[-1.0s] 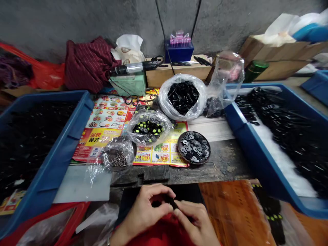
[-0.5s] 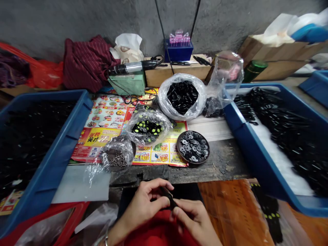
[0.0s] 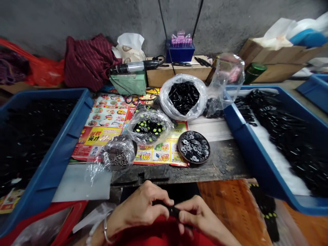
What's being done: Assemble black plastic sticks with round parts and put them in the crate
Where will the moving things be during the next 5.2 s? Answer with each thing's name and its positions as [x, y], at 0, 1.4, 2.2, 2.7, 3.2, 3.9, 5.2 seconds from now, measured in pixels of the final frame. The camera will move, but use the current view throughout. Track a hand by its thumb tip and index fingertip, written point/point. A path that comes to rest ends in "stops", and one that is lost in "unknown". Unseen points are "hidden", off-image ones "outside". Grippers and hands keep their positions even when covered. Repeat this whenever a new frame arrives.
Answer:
left hand: [167, 212]/[174, 210] [172, 211]/[176, 211] [171, 206]/[175, 205] [170, 208]/[176, 203] [170, 209]/[175, 208] [169, 211]/[173, 210] [169, 207]/[176, 208]
right hand: [176, 214]/[176, 234] [171, 207]/[175, 223] [175, 205]/[176, 223] [172, 205]/[171, 217] [173, 206]/[173, 219] [175, 208]/[185, 230] [173, 208]/[180, 226]

